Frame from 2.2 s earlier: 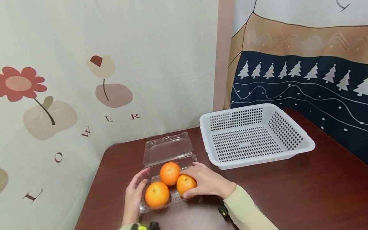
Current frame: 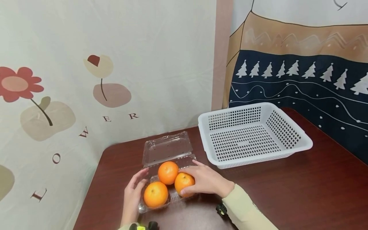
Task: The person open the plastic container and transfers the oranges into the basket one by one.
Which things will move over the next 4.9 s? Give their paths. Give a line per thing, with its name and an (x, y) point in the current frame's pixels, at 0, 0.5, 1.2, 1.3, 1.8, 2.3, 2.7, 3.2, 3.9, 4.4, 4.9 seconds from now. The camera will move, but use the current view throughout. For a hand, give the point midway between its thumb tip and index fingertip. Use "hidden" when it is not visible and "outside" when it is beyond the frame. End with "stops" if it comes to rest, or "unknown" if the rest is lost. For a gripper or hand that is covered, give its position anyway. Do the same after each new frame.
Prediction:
orange: (185, 184) (184, 184) (184, 182) (185, 181) (185, 181) (186, 180) (186, 178) (183, 178) (187, 171) (190, 167) (194, 164)
right hand: (175, 184) (174, 182) (174, 182) (174, 181) (175, 180) (175, 179) (175, 177) (173, 176) (176, 171) (181, 166) (184, 164)

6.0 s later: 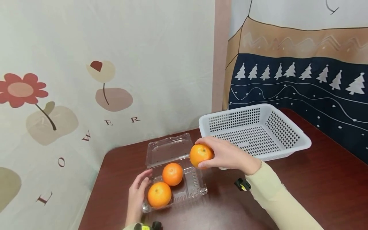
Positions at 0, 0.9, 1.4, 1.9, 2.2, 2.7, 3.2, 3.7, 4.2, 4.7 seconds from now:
orange: (201, 156) (204, 151) (206, 151) (212, 143) (215, 138) (218, 132) (221, 127) (225, 124) (230, 122) (239, 121)
right hand: (192, 156) (194, 152) (197, 152) (202, 144) (206, 138) (209, 130) (211, 125) (215, 121) (222, 118) (232, 117)

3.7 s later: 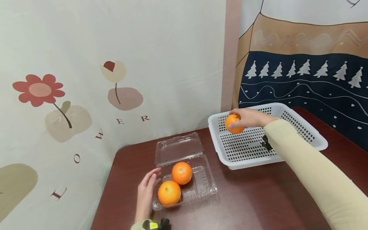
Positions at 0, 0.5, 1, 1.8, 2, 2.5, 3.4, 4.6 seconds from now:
orange: (235, 123) (240, 121) (249, 120) (256, 124) stops
right hand: (224, 121) (232, 117) (242, 116) (250, 120) stops

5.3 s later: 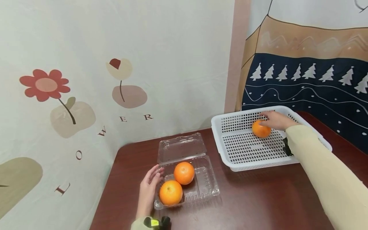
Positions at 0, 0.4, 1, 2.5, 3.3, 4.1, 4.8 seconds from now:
right hand: (255, 119) (253, 117) (245, 117) (215, 132) (201, 147) (186, 161) (182, 169)

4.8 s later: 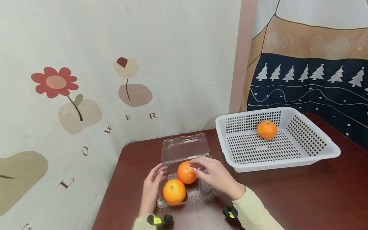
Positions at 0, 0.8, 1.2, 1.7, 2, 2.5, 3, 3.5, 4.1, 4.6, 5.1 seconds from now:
orange: (174, 192) (174, 192) (174, 192) (172, 191) (172, 191) (172, 190) (172, 189) (173, 186) (175, 180) (176, 178) (178, 175)
orange: (187, 172) (187, 172) (187, 172) (191, 170) (191, 170) (198, 169) (204, 171) stops
right hand: (186, 168) (174, 184) (171, 188) (168, 190) (166, 189) (165, 189) (165, 190) (167, 187) (168, 181) (168, 178) (170, 175)

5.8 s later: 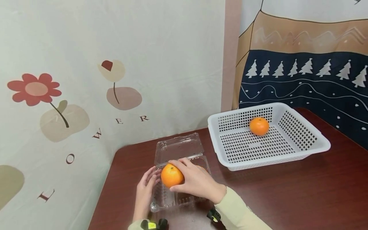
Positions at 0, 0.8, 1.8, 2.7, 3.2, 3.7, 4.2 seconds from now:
orange: (172, 176) (176, 169) (185, 162) (190, 156) (195, 151) (203, 148) (209, 149)
right hand: (164, 176) (168, 170) (177, 162) (182, 156) (189, 151) (195, 149) (201, 150)

